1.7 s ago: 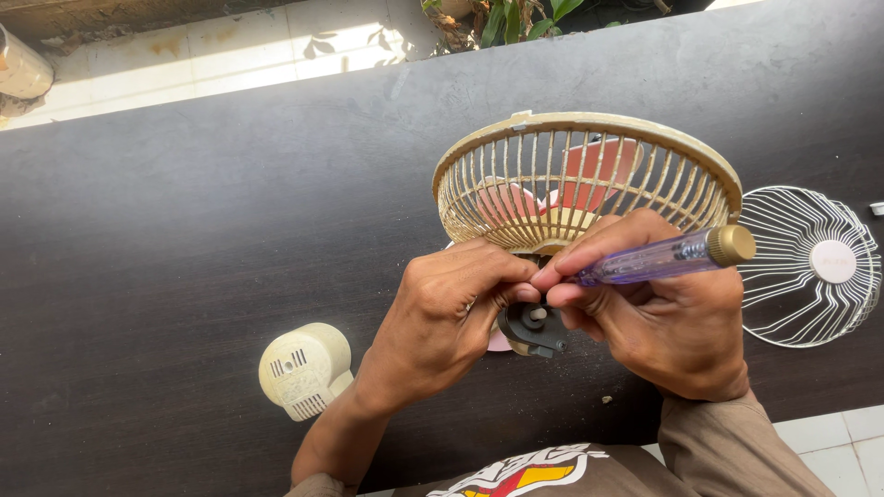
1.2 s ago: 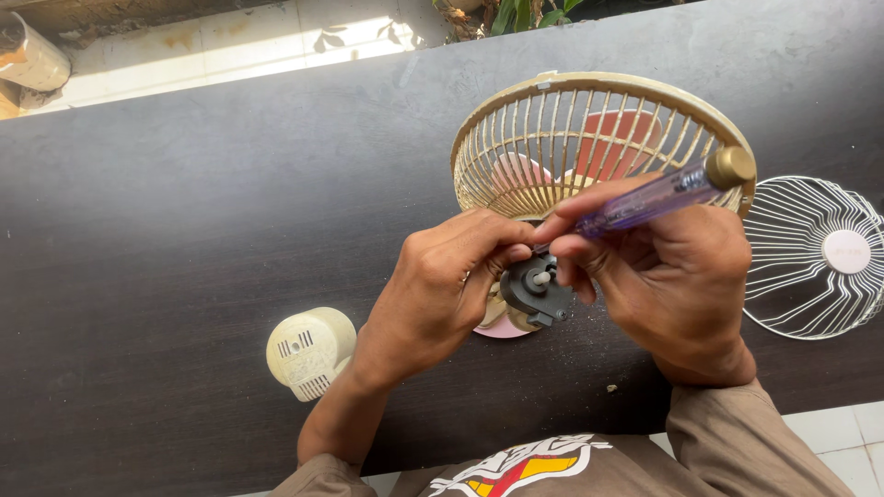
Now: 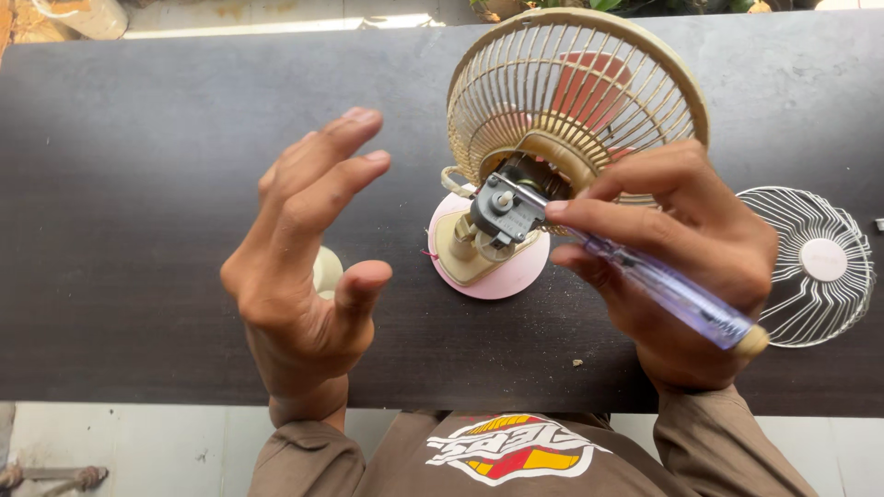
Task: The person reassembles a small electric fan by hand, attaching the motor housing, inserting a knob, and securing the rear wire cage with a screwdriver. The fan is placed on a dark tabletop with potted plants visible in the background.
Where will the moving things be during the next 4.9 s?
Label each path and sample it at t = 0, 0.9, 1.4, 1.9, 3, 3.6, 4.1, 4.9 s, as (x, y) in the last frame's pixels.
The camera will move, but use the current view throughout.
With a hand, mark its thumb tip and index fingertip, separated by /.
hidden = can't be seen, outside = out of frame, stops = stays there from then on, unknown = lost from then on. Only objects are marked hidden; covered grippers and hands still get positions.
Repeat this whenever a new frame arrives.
purple-handled screwdriver: (638, 271) (454, 348) (455, 341) (451, 326) stops
cream motor housing: (326, 271) (320, 292) (351, 283) (372, 260) (418, 195) (426, 203) (423, 217) (481, 239)
small electric fan with red blades: (555, 159) (555, 159) (555, 159) (555, 159) (555, 159) (590, 162) (587, 160) (577, 155)
left hand: (390, 267)/(382, 157) (351, 306)/(288, 278) (379, 304)/(323, 265) (403, 289)/(324, 238) (442, 286)/(363, 142) (426, 296)/(363, 142) (402, 287)/(384, 145) (449, 320)/(442, 185)
right hand: (536, 251)/(556, 208) (470, 335)/(463, 327) (479, 332)/(466, 319) (464, 327)/(445, 312) (546, 265)/(540, 193) (536, 255)/(534, 191) (556, 278)/(568, 194) (553, 276)/(562, 193)

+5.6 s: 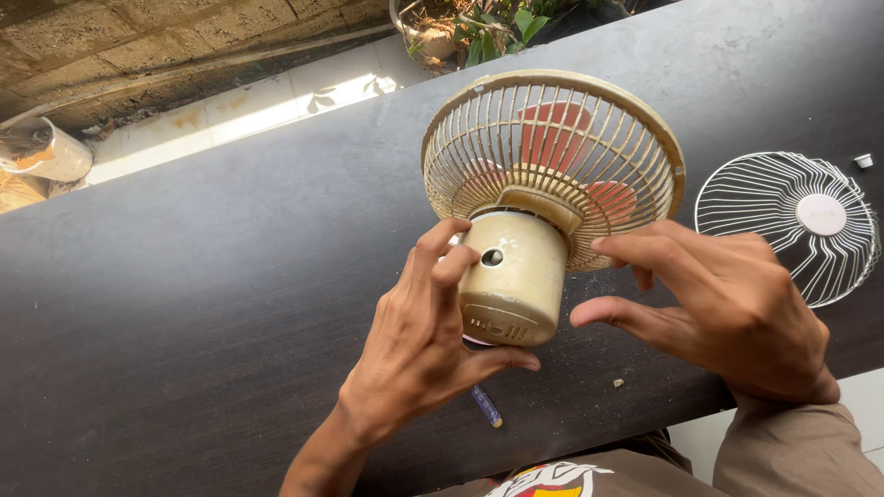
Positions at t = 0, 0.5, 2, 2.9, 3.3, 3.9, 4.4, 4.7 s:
left hand: (534, 371)/(472, 240) (529, 365)/(479, 222) (524, 376)/(473, 212) (496, 343)/(474, 210) (500, 345)/(472, 212) (466, 342)/(457, 194) (456, 344)/(469, 215) (463, 345)/(473, 220)
right hand: (585, 322)/(608, 248) (572, 286)/(605, 169) (527, 358)/(573, 206) (513, 350)/(573, 203) (516, 351)/(570, 204) (519, 340)/(548, 214) (528, 343)/(528, 236) (541, 354)/(531, 237)

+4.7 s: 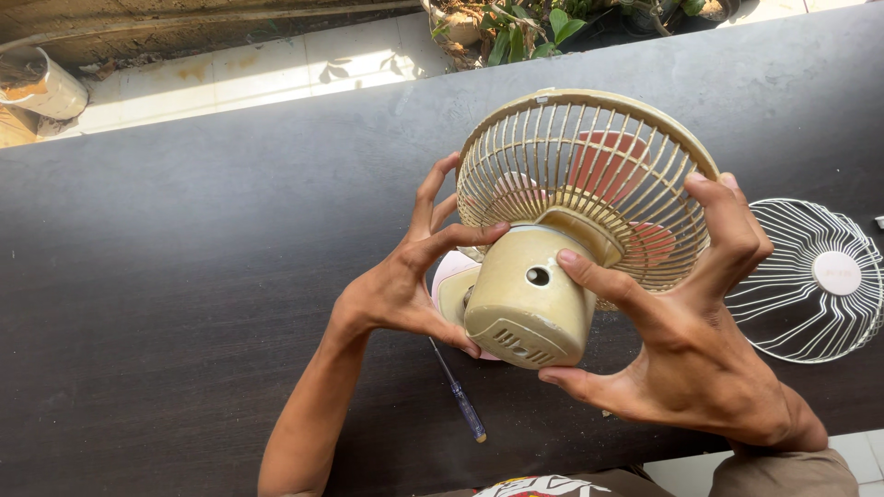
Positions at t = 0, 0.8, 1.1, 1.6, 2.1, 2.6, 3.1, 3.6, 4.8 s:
cream motor housing: (533, 295) (532, 300) (533, 304) (531, 301) (524, 300) (514, 293) (520, 288) (513, 286) (539, 310)
left hand: (470, 357)/(500, 234) (469, 360)/(500, 234) (475, 364)/(500, 237) (505, 392)/(483, 236) (516, 395)/(483, 236) (511, 382)/(485, 228) (503, 376)/(496, 226) (474, 372)/(492, 232) (468, 290)/(479, 268)
right hand: (552, 379)/(564, 264) (548, 393)/(576, 268) (557, 389)/(593, 262) (570, 389)/(588, 271) (599, 322)/(653, 197) (594, 310)/(640, 197) (596, 302)/(640, 192) (590, 307)/(636, 195) (550, 366)/(554, 338)

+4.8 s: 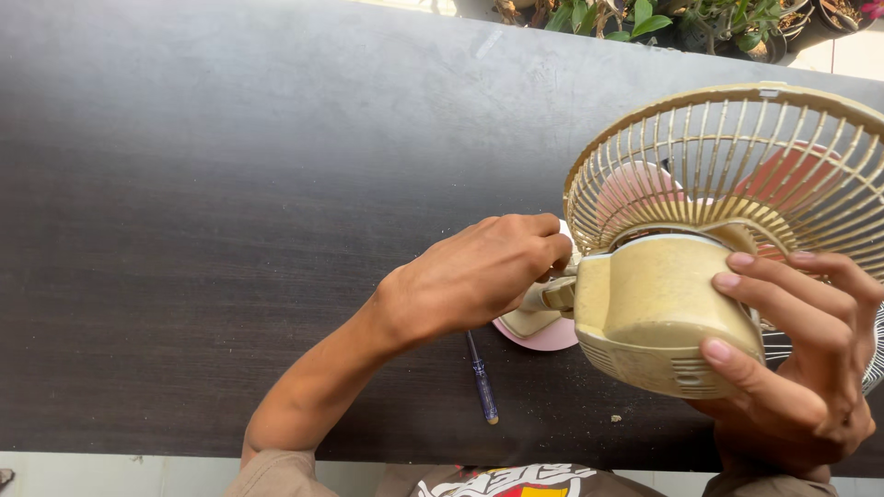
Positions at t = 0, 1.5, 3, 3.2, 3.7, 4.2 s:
cream motor housing: (666, 312) (767, 316) (711, 324) (702, 324) (704, 322) (720, 327)
small electric fan with red blades: (711, 225) (766, 204) (743, 221) (733, 218) stops
left hand: (542, 271)/(559, 251) (622, 323)/(620, 308) (653, 393)/(636, 285) (646, 398)/(612, 292) (663, 420)/(602, 327) (646, 407)/(602, 327)
right hand: (642, 373)/(709, 346) (745, 378)/(816, 334) (697, 404)/(769, 301) (716, 412)/(761, 302) (715, 413)/(788, 301) (672, 396)/(807, 351)

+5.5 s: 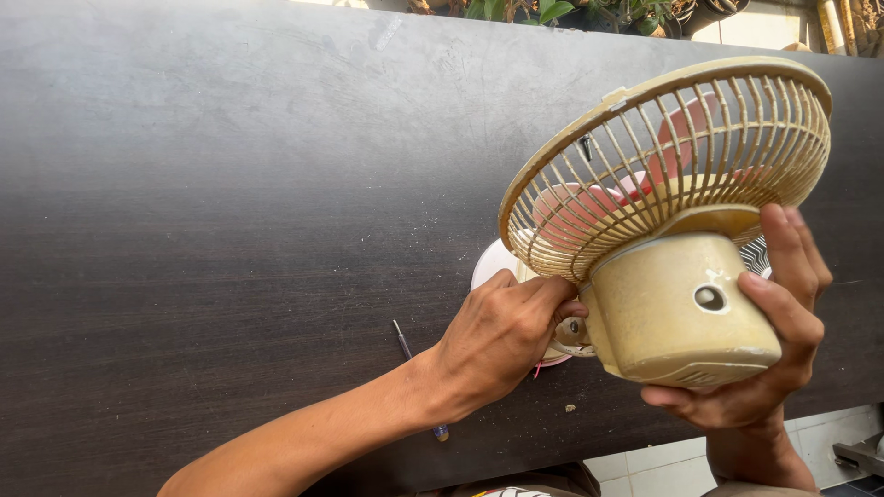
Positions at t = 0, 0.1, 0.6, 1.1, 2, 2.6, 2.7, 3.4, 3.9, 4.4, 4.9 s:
cream motor housing: (677, 309) (678, 310) (675, 312) (679, 313) (681, 307) (726, 326) stops
small electric fan with red blades: (677, 204) (677, 205) (663, 206) (656, 204) (640, 178) (646, 205) stops
small white knob: (797, 246) (797, 246) (797, 246) (797, 246) (797, 246) (797, 246) (797, 246) (797, 246) (792, 240) (812, 241) (856, 277)
left hand: (572, 314)/(563, 302) (575, 313)/(572, 296) (609, 393)/(587, 277) (613, 389)/(609, 255) (603, 380)/(591, 247) (820, 480)/(860, 393) (834, 457)/(883, 375) (792, 301)/(783, 252) (747, 261)/(759, 242) (767, 252)/(783, 242) (831, 282)/(840, 269)
right hand: (638, 388)/(746, 274) (636, 389)/(746, 270) (641, 389)/(725, 268) (641, 398)/(736, 270) (653, 403)/(753, 303) (799, 411)/outside (820, 408)/outside (848, 256)/(868, 234) (767, 248)/(786, 233) (782, 248)/(800, 241) (801, 276)/(840, 276)

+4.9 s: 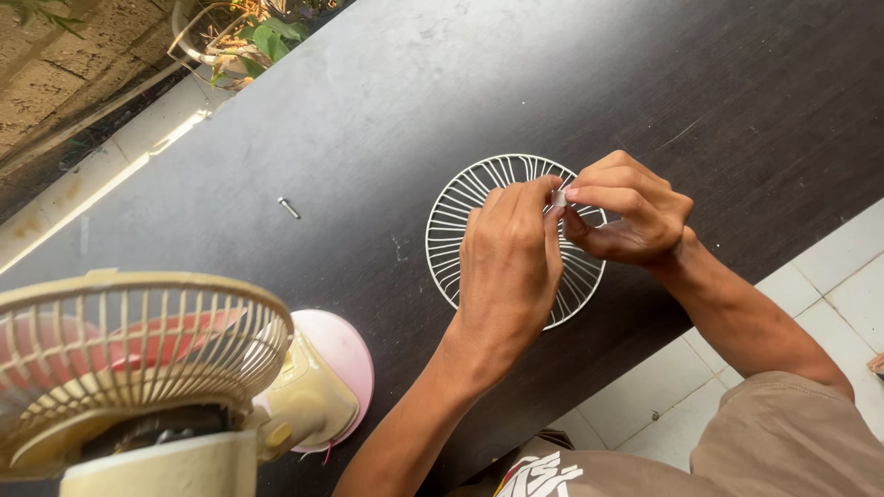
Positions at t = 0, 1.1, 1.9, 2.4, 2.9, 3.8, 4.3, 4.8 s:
cream motor housing: (163, 469) (163, 469) (163, 488) (167, 495) outside outside (160, 494) outside
small electric fan with red blades: (145, 393) (145, 393) (122, 386) (128, 384) (128, 386) (128, 384) (124, 382) (52, 426)
small white knob: (561, 199) outside outside (147, 472) outside outside outside outside
left hand: (559, 209)/(557, 188) outside outside/(94, 448) outside/(112, 448) outside/(123, 447) outside/(126, 447) outside/(107, 455) outside
right hand: (555, 203)/(572, 191) outside outside (169, 477)/(139, 472) (139, 493)/(115, 492) outside/(133, 485) outside/(117, 482) outside/(71, 462)

